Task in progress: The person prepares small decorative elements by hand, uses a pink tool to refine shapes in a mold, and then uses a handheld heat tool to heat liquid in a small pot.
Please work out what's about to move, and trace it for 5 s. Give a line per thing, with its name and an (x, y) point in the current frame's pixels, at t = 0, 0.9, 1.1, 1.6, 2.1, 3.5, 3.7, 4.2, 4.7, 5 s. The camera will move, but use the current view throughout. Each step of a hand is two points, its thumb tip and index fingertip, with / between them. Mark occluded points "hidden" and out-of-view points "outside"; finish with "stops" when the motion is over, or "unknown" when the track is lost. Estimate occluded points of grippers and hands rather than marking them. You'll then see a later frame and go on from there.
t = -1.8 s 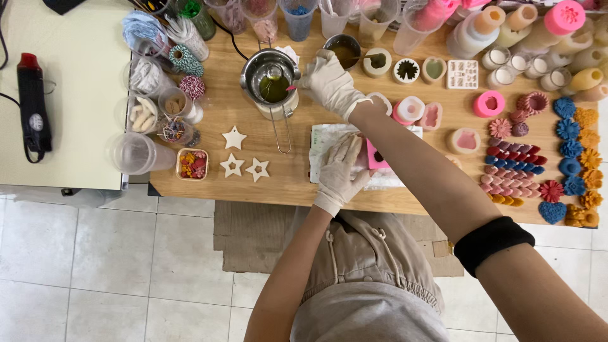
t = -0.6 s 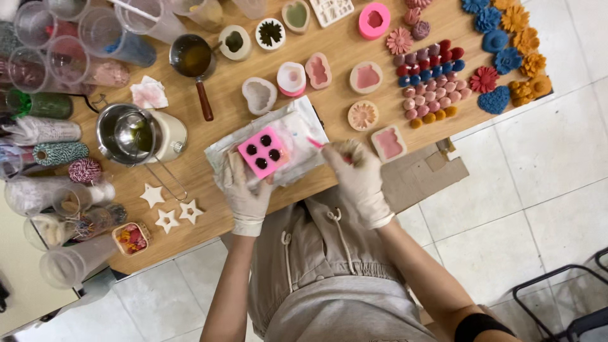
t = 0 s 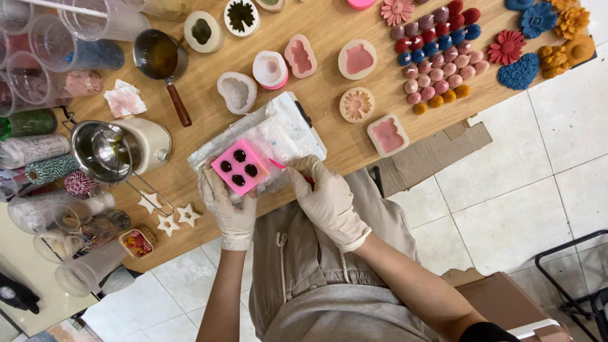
small pink spatula tool: (278, 164) (276, 172) (276, 173) (275, 173) (276, 172) (292, 156) (278, 139) (129, 136) (136, 135) (134, 131)
square pink four-cavity mold: (239, 168) (239, 167) (238, 166) (238, 165) (239, 164) (236, 161) (234, 157) (241, 158) (231, 167) (234, 161)
left hand: (258, 184)/(209, 164) (257, 186)/(213, 163) (257, 186)/(212, 163) (256, 185)/(211, 162) (258, 184)/(212, 159) (255, 178)/(212, 158) (257, 176)/(213, 154) (261, 172)/(222, 148) (253, 180)/(219, 151) (253, 175)/(223, 149)
right hand: (292, 171)/(295, 167) (288, 175)/(284, 179) (290, 175)/(285, 182) (289, 175)/(283, 186) (290, 174)/(284, 183) (307, 161)/(304, 166) (296, 145)/(296, 153) (141, 134)/(158, 141) (148, 125)/(134, 130) (152, 116)/(134, 121)

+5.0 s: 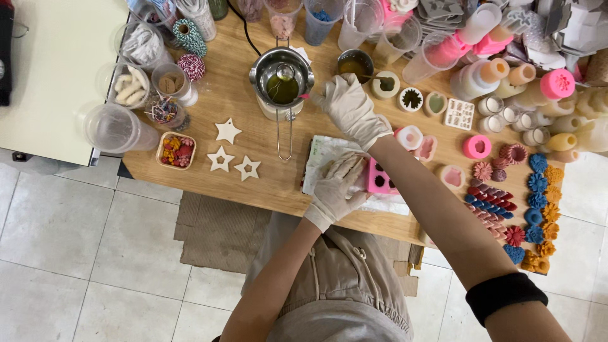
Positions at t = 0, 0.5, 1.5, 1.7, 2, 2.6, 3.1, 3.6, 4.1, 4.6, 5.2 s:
small pink spatula tool: (304, 96) (387, 106) (405, 185) (403, 187) (404, 192) (402, 194) (401, 194) (400, 194) (400, 207) (342, 123) (305, 73)
left hand: (369, 194)/(361, 161) (369, 192)/(362, 156) (359, 219)/(370, 222) (363, 206)/(376, 202) (356, 198)/(369, 196) (359, 183)/(373, 193) (360, 183)/(364, 192) (356, 184)/(359, 190) (363, 199)/(381, 207) (301, 109)/(321, 122) (280, 74)/(269, 71)
right hand: (330, 101)/(315, 92) (401, 111)/(406, 102) (414, 192)/(417, 187) (412, 194)/(412, 188) (413, 198)/(412, 190) (410, 199)/(413, 193) (410, 199)/(413, 190) (408, 200)/(411, 193) (413, 211)/(412, 204) (356, 132)/(355, 124) (315, 82)/(310, 71)

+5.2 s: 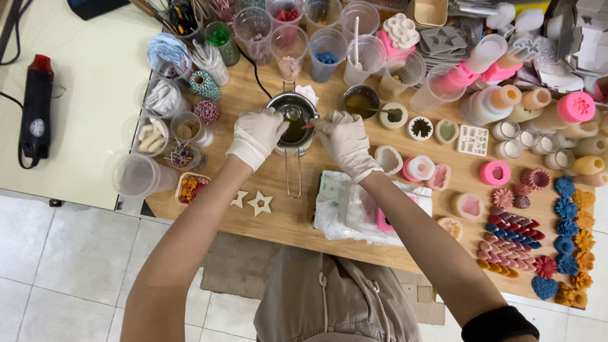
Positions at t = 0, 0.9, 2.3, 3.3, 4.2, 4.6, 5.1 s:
small pink spatula tool: (309, 126) (326, 143) (317, 144) (420, 146) (437, 217) (430, 220) (428, 221)
left hand: (285, 126)/(275, 123) (281, 143)/(272, 129) (319, 248)/(315, 233) (339, 256)/(335, 234) (374, 248)/(362, 234) (392, 249)/(396, 237) (398, 247)/(402, 234)
right hand: (318, 134)/(313, 125) (340, 147)/(336, 141) (329, 151)/(324, 146) (434, 159)/(428, 157) (445, 225)/(448, 217) (438, 226)/(441, 220) (437, 231)/(439, 224)

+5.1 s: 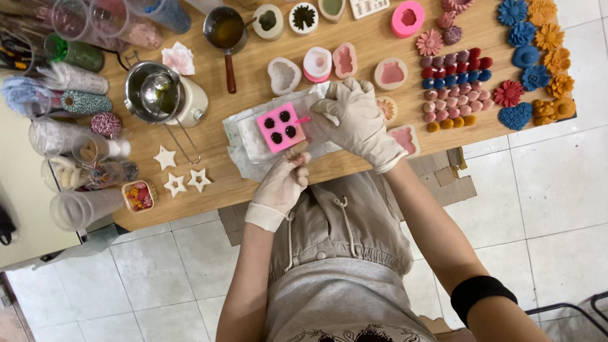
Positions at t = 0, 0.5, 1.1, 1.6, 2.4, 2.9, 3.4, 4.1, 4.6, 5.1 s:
small pink spatula tool: (303, 120) (305, 121) (304, 125) (305, 127) (300, 134) (299, 136) (294, 138) (291, 138) (291, 145) (302, 131)
right hand: (319, 124)/(315, 116) (316, 121)/(315, 114) (315, 124)/(315, 117) (316, 127)/(322, 127) (306, 136)/(311, 131) (307, 137)/(313, 133) (303, 140)/(307, 136) (301, 140)/(302, 135) (302, 147)/(307, 142) (312, 133)/(317, 129)

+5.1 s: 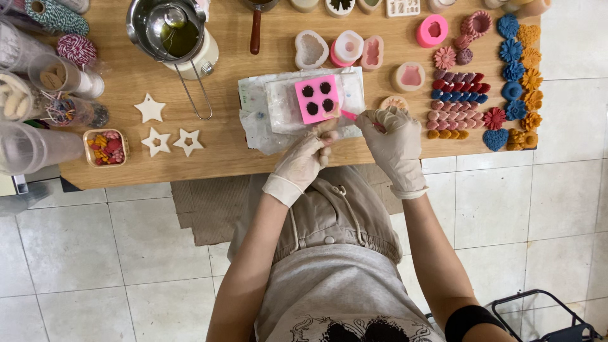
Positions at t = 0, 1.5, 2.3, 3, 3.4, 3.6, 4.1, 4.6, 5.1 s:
small pink spatula tool: (349, 115) (342, 117) (342, 115) (348, 117) (348, 111) (346, 111) (341, 114) (344, 112) (231, 24)
left hand: (323, 140)/(332, 125) (323, 138)/(333, 127) (326, 143)/(334, 133) (329, 146)/(336, 132) (325, 144)/(337, 130) (326, 144)/(336, 131) (328, 145)/(335, 133) (329, 148)/(336, 133) (301, 168)/(314, 154)
right hand: (360, 119)/(364, 116) (354, 121)/(350, 120) (350, 121)/(349, 121) (359, 123)/(361, 124) (361, 116)/(368, 120) (357, 115)/(361, 115) (351, 116)/(349, 117) (354, 115)/(350, 116) (252, 21)/(254, 27)

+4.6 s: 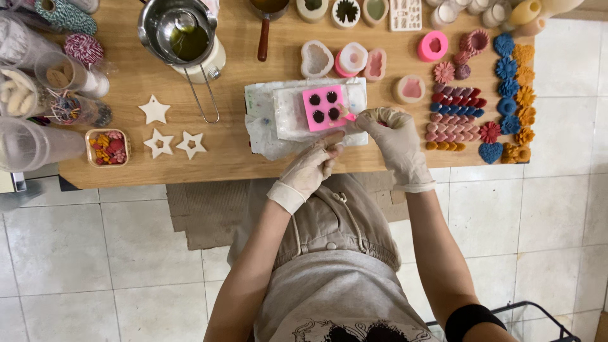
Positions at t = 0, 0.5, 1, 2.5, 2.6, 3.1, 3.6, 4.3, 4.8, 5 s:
small pink spatula tool: (350, 117) (243, 28) (204, 31) (212, 45) (212, 45) (257, 19) (361, 125) (342, 122) (344, 117) (346, 114)
left hand: (332, 152)/(339, 138) (305, 171)/(317, 158) (221, 148)/(214, 129) (212, 97)/(223, 95) (213, 97)/(223, 96) (210, 93)/(221, 97) (210, 145)/(189, 134) (301, 159)/(292, 150) (297, 164)/(293, 153) (296, 166)/(292, 154)
right hand: (360, 120)/(356, 121) (265, 26)/(265, 31) (211, 27)/(215, 23) (217, 41)/(231, 46) (218, 41)/(229, 43) (275, 25)/(279, 27) (367, 136)/(371, 122) (351, 137)/(353, 130) (354, 129)/(357, 125) (355, 125)/(358, 119)

